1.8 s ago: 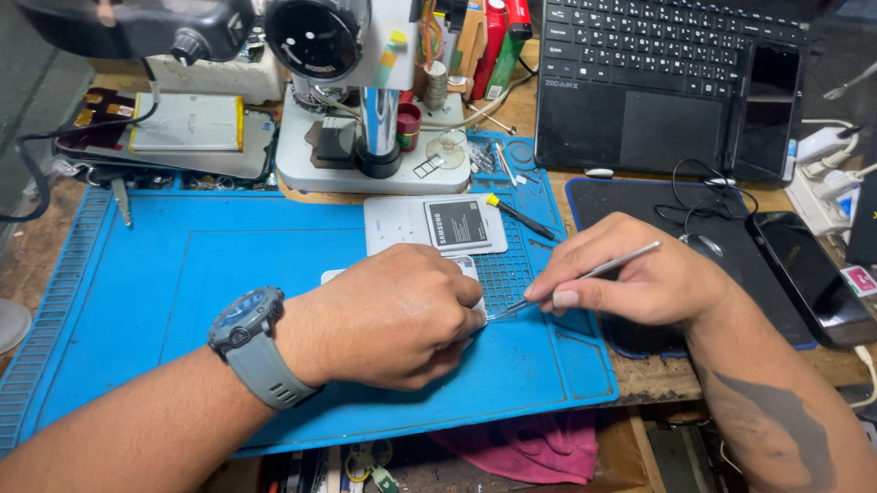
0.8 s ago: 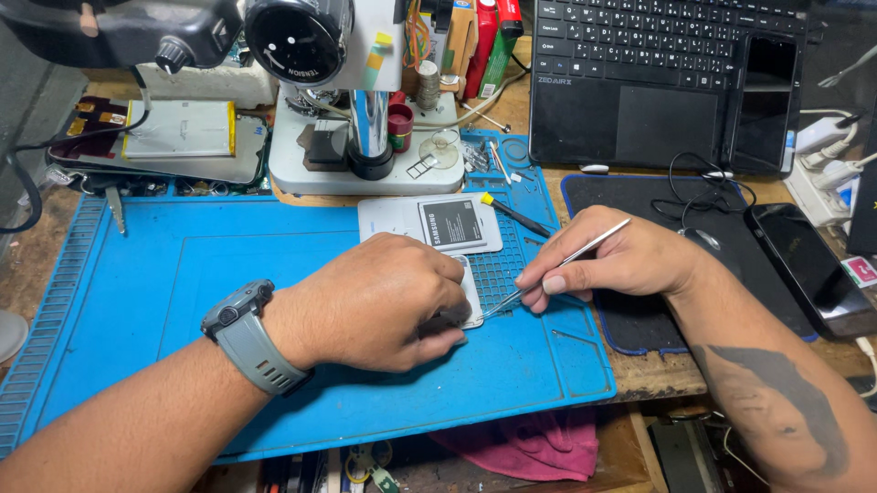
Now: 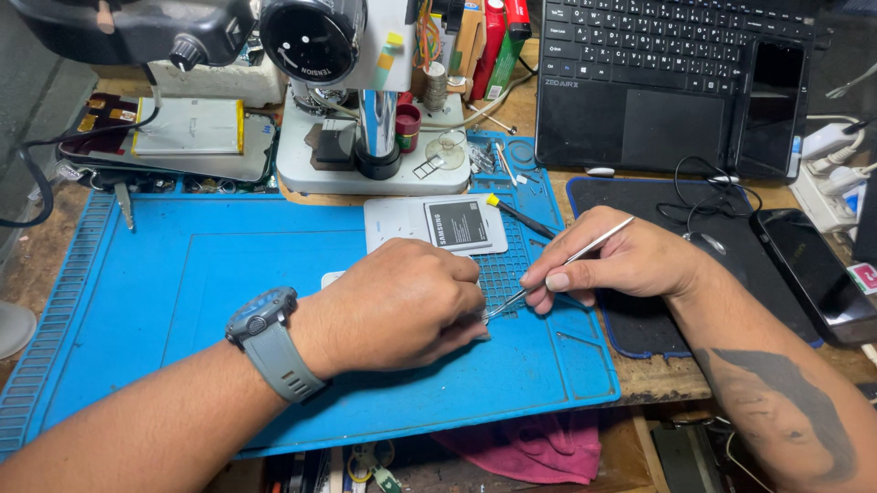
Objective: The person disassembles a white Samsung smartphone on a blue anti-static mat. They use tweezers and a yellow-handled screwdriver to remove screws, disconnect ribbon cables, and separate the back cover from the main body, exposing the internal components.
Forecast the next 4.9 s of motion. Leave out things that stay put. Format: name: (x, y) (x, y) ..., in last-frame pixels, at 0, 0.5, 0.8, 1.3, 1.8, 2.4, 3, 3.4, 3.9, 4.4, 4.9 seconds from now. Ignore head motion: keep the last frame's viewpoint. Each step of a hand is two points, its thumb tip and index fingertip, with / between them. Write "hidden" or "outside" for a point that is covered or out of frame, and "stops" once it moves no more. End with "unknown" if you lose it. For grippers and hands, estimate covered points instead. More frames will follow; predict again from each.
white Samsung smartphone body: (471, 288) (403, 303) (403, 303) (403, 303) (408, 302) (416, 303) (443, 295) (446, 299) (418, 298) (418, 298) (436, 297)
metal tweezers: (562, 266) (568, 242) (553, 246) (520, 303) (515, 305) (522, 300) (523, 288) (531, 281) (615, 229) (537, 256) (537, 250)
left hand: (481, 342)/(451, 323) (474, 299)/(455, 289) (407, 235)/(395, 226) (411, 260)/(403, 242) (404, 328)/(405, 265) (410, 348)/(420, 306) (415, 335)/(422, 315) (423, 331)/(429, 315) (400, 233)/(390, 227) (419, 300)/(398, 253) (413, 352)/(385, 287)
right hand: (556, 280)/(530, 283) (558, 253)/(532, 252) (539, 258)/(509, 250) (503, 331)/(487, 311) (504, 330)/(484, 316) (508, 315)/(487, 312) (511, 304)/(482, 303) (520, 294)/(490, 295) (617, 253)/(582, 244) (527, 273)/(560, 256) (531, 236)/(542, 219)

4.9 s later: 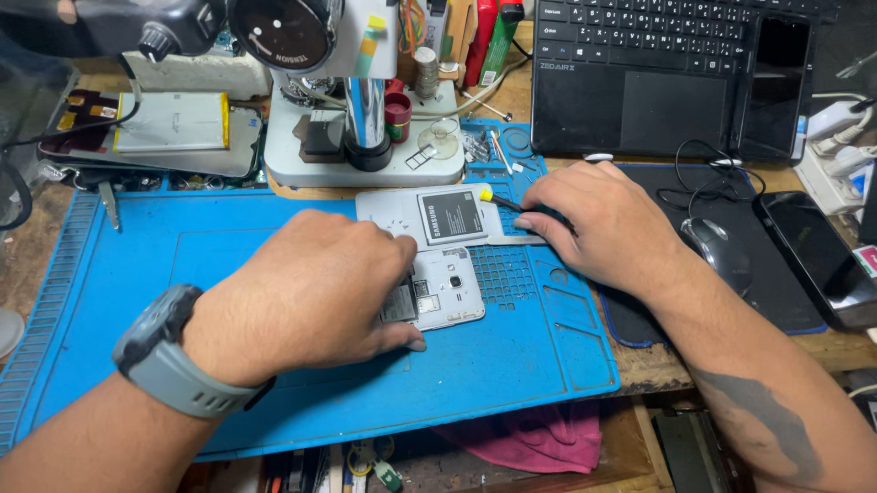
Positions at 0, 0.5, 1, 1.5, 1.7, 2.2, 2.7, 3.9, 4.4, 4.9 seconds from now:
white Samsung smartphone body: (422, 293) (426, 294) (444, 328) (423, 358) (423, 309) (407, 290) (402, 315) (392, 332) (370, 325) (367, 328)
black screwdriver with yellow cap: (518, 208) (525, 171) (520, 184) (528, 174) (537, 173) (537, 177) (539, 181) (485, 235) (466, 234) (461, 243)
left hand: (402, 349)/(373, 283) (410, 366)/(370, 330) (453, 373)/(434, 302) (468, 354)/(456, 300) (459, 284)/(432, 260) (390, 303)/(409, 172) (384, 376)/(359, 248) (425, 330)/(400, 261) (405, 270)/(405, 238) (395, 264)/(396, 241)
right hand: (523, 227)/(534, 210) (539, 190)/(524, 160) (533, 197)/(514, 172) (543, 186)/(527, 162) (542, 185)/(535, 160) (540, 188)/(536, 172) (537, 196)/(535, 181) (475, 254)/(487, 183) (461, 254)/(460, 189) (449, 265)/(451, 208)

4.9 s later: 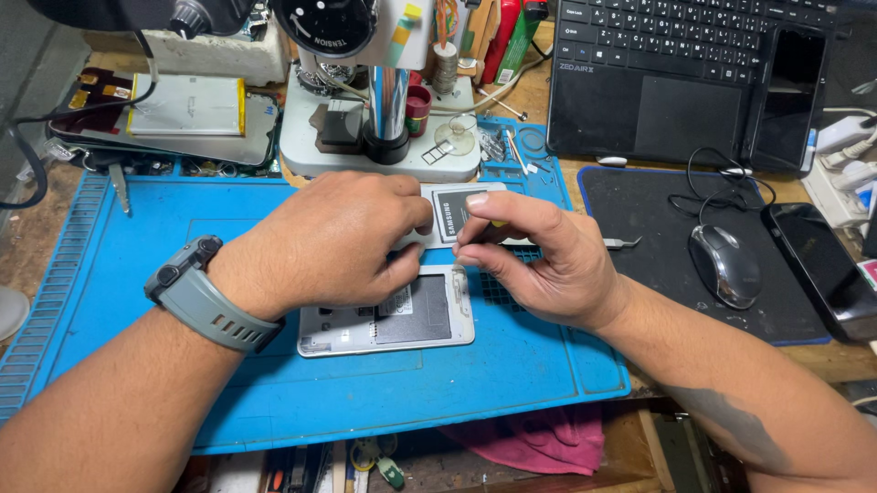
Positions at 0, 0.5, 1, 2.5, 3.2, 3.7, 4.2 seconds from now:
left hand: (412, 255)/(413, 233) (413, 257)/(422, 233) (414, 260)/(414, 241) (422, 271)/(422, 260) (449, 286)/(434, 267) (456, 283)/(432, 273) (459, 279)/(440, 266)
right hand: (467, 258)/(475, 200) (460, 261)/(468, 204) (462, 250)/(465, 208) (485, 238)/(475, 177) (485, 235)/(475, 178) (483, 237)/(474, 178) (498, 225)/(494, 162)

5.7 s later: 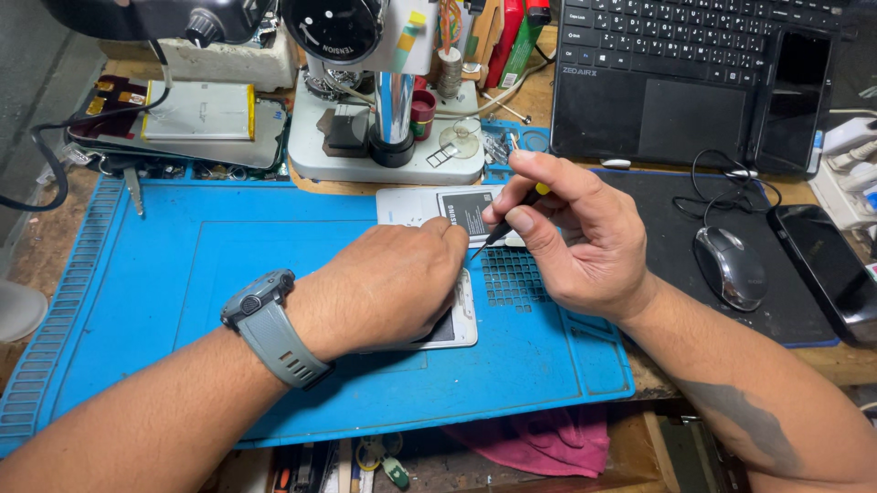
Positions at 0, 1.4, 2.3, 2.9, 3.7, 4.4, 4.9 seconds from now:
white Samsung smartphone body: (441, 326) (421, 328) (397, 335) stops
black screwdriver with yellow cap: (507, 225) (495, 256) (488, 263) (491, 264) (492, 262) stops
left hand: (439, 281)/(439, 257) (447, 271)/(447, 251) (480, 300)/(465, 282) (473, 297)/(465, 288) (481, 300)/(455, 277) (482, 297)/(455, 281) (486, 296)/(460, 271)
right hand: (515, 217)/(519, 158) (484, 271)/(473, 249) (501, 272)/(476, 228) (515, 277)/(496, 240) (504, 270)/(489, 226) (507, 266)/(488, 219) (503, 266)/(487, 213)

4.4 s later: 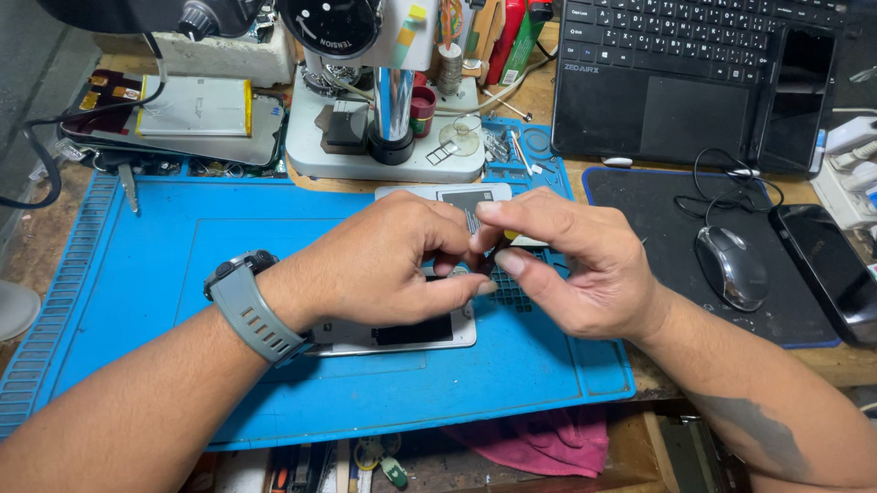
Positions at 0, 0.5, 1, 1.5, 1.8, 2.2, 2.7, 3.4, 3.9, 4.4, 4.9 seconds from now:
white Samsung smartphone body: (397, 331) (397, 331) (397, 331) (397, 331) (397, 331) (438, 309) (438, 309) (438, 310) (438, 310) (437, 308) (398, 334)
black screwdriver with yellow cap: (493, 255) (492, 254) (496, 260) (494, 259) (494, 263) (492, 269) (490, 275) (489, 281) (488, 283) (487, 281) (488, 272)
left hand: (482, 294)/(456, 279) (487, 294)/(460, 269) (481, 299)/(459, 280) (479, 300)/(461, 281) (476, 328)/(470, 265) (454, 363)/(466, 275) (452, 363)/(464, 275) (451, 366)/(457, 279) (453, 367)/(462, 277) (452, 363)/(458, 276) (475, 317)/(465, 295)
right hand: (507, 264)/(489, 216) (503, 264)/(487, 210) (499, 270)/(488, 222) (494, 270)/(490, 225) (503, 266)/(490, 220) (502, 269)/(499, 225) (495, 279)/(491, 239) (493, 300)/(492, 255) (490, 298)/(488, 257) (487, 285)/(480, 259) (495, 279)/(468, 238)

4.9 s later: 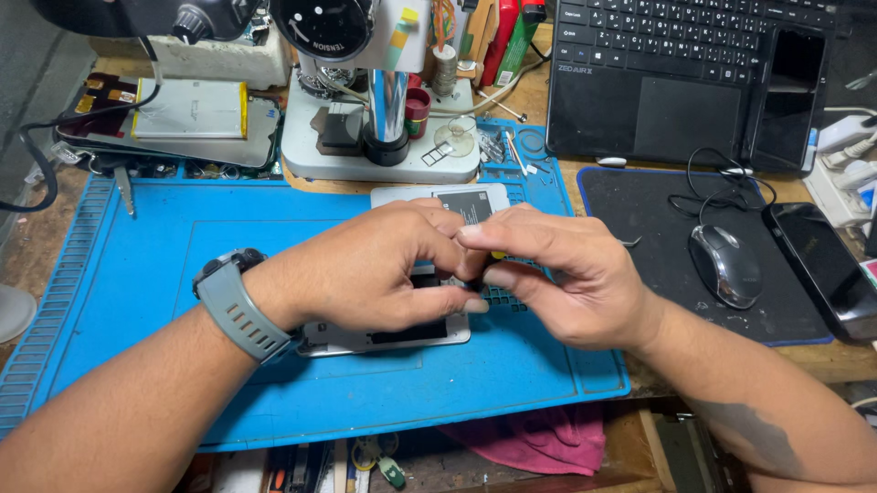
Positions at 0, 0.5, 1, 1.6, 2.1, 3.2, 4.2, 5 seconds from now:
black screwdriver with yellow cap: (485, 271) (495, 265) (486, 282) (490, 269) (491, 269) (489, 273) (500, 271) (479, 305)
left hand: (473, 317)/(463, 294) (469, 314)/(470, 294) (475, 313)/(471, 296) (476, 319)/(472, 297) (475, 317)/(466, 304) (467, 315)/(450, 301) (449, 306)/(465, 290) (440, 289)/(440, 267)
right hand: (492, 278)/(466, 238) (481, 286)/(472, 238) (495, 313)/(485, 264) (489, 284)/(482, 242) (489, 288)/(482, 242) (494, 284)/(475, 236) (508, 277)/(501, 218) (476, 332)/(477, 285)

